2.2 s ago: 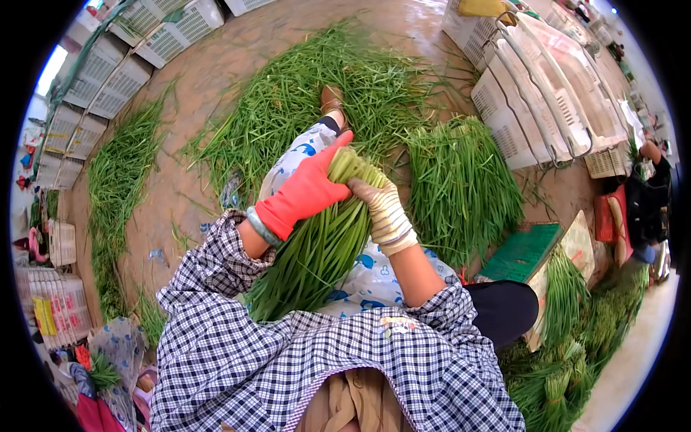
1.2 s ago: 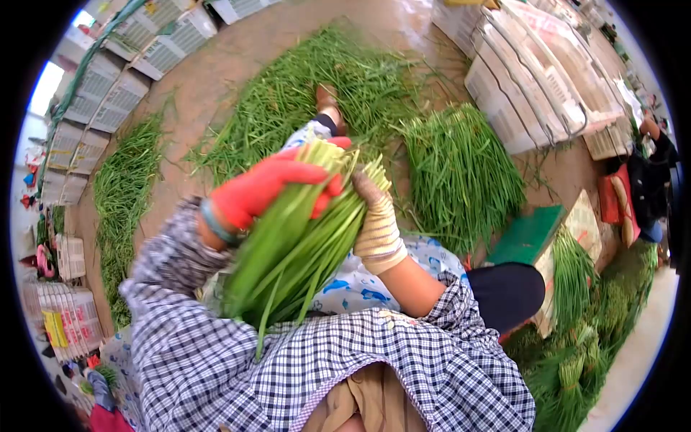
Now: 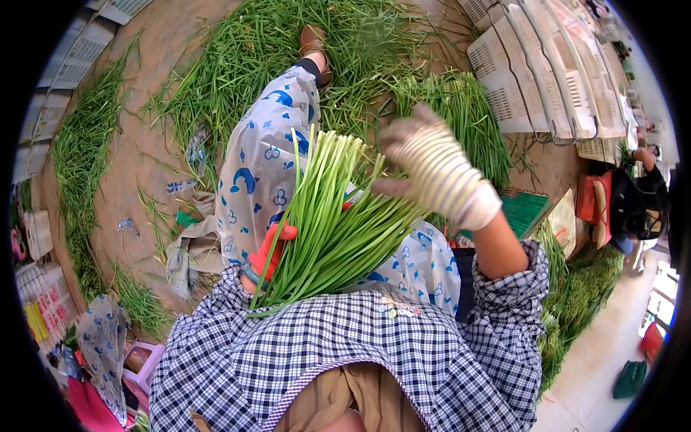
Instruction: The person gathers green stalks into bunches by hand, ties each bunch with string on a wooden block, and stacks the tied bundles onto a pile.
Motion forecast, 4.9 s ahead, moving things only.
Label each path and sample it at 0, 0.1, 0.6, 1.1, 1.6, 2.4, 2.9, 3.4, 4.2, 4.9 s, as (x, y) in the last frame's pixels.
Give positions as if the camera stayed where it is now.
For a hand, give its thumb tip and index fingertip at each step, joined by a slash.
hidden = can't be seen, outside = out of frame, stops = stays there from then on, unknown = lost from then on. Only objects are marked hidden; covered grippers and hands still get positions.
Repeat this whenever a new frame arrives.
left hand: (299, 225)/(330, 207) (298, 227)/(329, 210) (294, 231)/(321, 214) (297, 230)/(324, 214) (299, 239)/(323, 207) (309, 229)/(330, 200) (325, 192)/(364, 148) (357, 153)/(377, 146) (373, 149)/(355, 147) (366, 118)/(367, 127)
right hand: (381, 175)/(390, 151) (391, 159)/(405, 154) (398, 100)/(387, 94) (494, 42)/(498, 27) (354, 176)/(361, 164) (415, 200)/(387, 173) (401, 114)/(404, 75) (397, 139)/(388, 94) (396, 141)/(390, 122) (396, 142)/(390, 126)

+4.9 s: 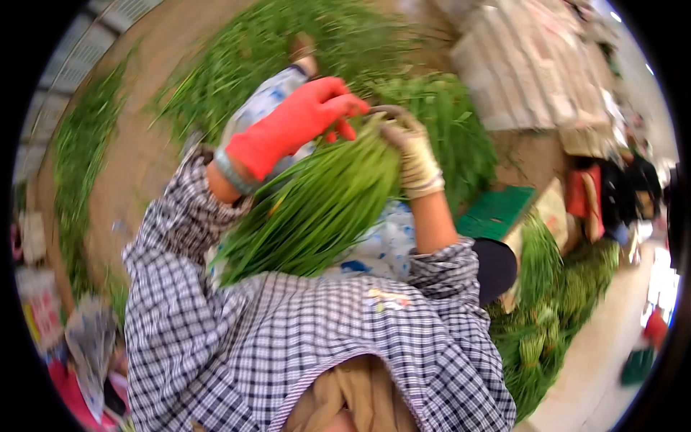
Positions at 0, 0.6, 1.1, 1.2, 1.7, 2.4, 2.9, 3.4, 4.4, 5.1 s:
large bunch of green stalks: (318, 205) (332, 206) (320, 202) (324, 206) (369, 258) (572, 315) (515, 392) (509, 390) (603, 384) (455, 215)
left hand: (352, 101)/(354, 111) (393, 92)/(390, 100) (439, 145)/(439, 141) (435, 155)/(443, 142) (441, 215)/(466, 167) (402, 285)/(416, 264) (394, 209)/(400, 193) (391, 207)/(396, 191) (537, 337)/(532, 320) (439, 140)/(473, 147)
right hand: (382, 126)/(377, 112) (375, 101)/(370, 100) (357, 104)/(359, 94) (372, 104)/(371, 96) (441, 196)/(462, 155) (573, 386)/(574, 377) outside outside (601, 397)/(614, 390) (349, 325)/(345, 311)

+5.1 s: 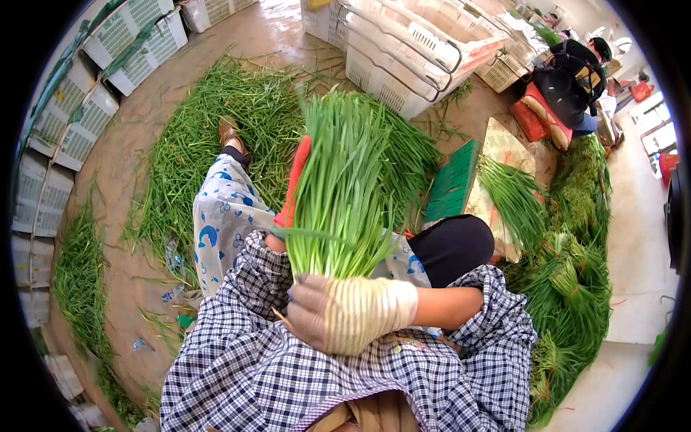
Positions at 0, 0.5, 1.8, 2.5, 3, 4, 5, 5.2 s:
large bunch of green stalks: (340, 194) (302, 168) (243, 260) stops
left hand: (299, 150)/(342, 138) (235, 253)/(289, 258) (251, 345)/(261, 325) (250, 349)/(261, 327) (252, 350)/(264, 330) (247, 351)/(265, 329) (254, 351)/(265, 330) (249, 349)/(267, 334)
right hand: (305, 324)/(288, 310) (255, 260)/(237, 239) (269, 214)/(265, 207) (263, 241)/(258, 223) (253, 236)/(261, 235) (251, 170)/(256, 172) (241, 217)/(247, 213) (237, 134)/(235, 118)

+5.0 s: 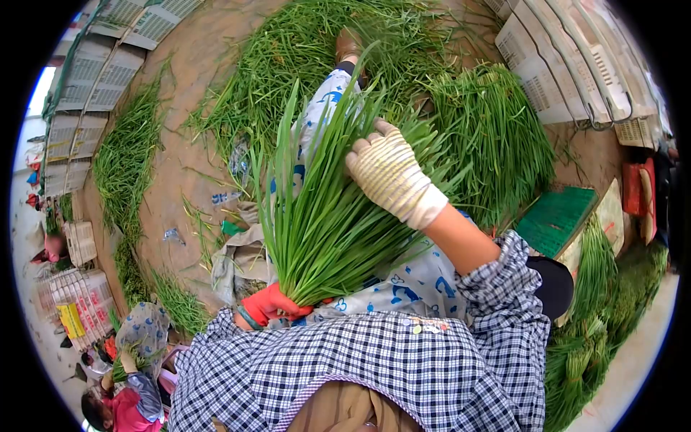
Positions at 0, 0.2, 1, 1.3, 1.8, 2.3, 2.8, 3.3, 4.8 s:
large bunch of green stalks: (329, 211) (331, 207) (342, 208) (344, 210) (514, 88) outside (429, 147) (406, 160) (464, 119)
left hand: (305, 316)/(324, 295) (300, 313)/(323, 298) (305, 315)/(328, 290) (304, 320)/(325, 295) (389, 37)/(484, 19) (389, 227)/(405, 171) (365, 280)/(397, 253) (380, 280)/(402, 253) (457, 172)/(463, 173)
right hand: (351, 167)/(360, 165) (381, 65)/(385, 44) (427, 93)/(427, 71) (460, 111)/(460, 100) (613, 213)/(646, 208) (615, 224)/(621, 207) (503, 228)/(521, 208) (449, 207)/(459, 189) (502, 131)/(501, 134)

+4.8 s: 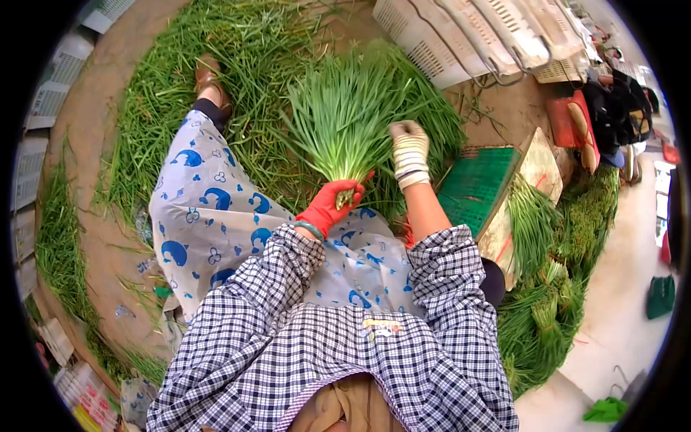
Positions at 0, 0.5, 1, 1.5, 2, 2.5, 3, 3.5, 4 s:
large bunch of green stalks: (345, 124) (339, 132) (353, 115) (358, 135) (619, 286) (542, 241) (540, 242) (533, 238) (533, 241)
left hand: (350, 182)/(357, 181) (331, 194)/(355, 185) (331, 194)/(341, 170) (314, 79)/(410, 78) (638, 261)/(650, 279) (523, 212)/(544, 201) (520, 227)/(545, 196) (513, 222)/(542, 205) (514, 223)/(544, 205)
right hand: (391, 125)/(391, 127) (411, 104)/(407, 108) (414, 182)/(424, 150) (398, 253)/(507, 154) (622, 267)/(648, 286) (521, 227)/(546, 211) (510, 236)/(543, 217) (556, 261)/(564, 258) (547, 288)/(547, 282)

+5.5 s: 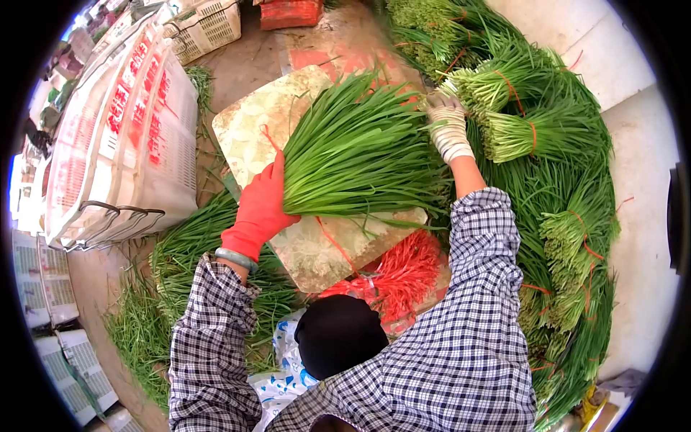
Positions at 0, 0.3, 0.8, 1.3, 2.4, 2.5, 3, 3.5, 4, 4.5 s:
large bunch of green stalks: (356, 157) (352, 156) (323, 165) (294, 178) (294, 178) (294, 178) (294, 178) (294, 178) (294, 178) hidden
handful of untrimmed green stalks: hidden hidden hidden hidden (196, 274) (188, 292) (200, 304) (201, 299) (195, 294) (195, 294)
handful of untrimmed green stalks: hidden hidden hidden hidden hidden hidden (176, 258) (180, 260) (189, 246) (158, 300)
left hand: (296, 214)/(279, 151) (300, 208)/(280, 150) (288, 195)/(272, 164) (200, 333)/(193, 355) (185, 314)/(170, 320) (180, 307)/(170, 314) (184, 313)/(184, 314) (187, 312)/(188, 311) (176, 313)/(159, 330) (160, 338)/(126, 308)
right hand: (429, 113)/(426, 102) (442, 119)/(443, 121) (325, 215)/(291, 161) (188, 307)/(174, 279) (187, 288)/(182, 273) (186, 304)/(175, 288) (176, 259)/(161, 230) (183, 268)/(176, 249) (201, 256)/(194, 242) (174, 275)/(172, 254)

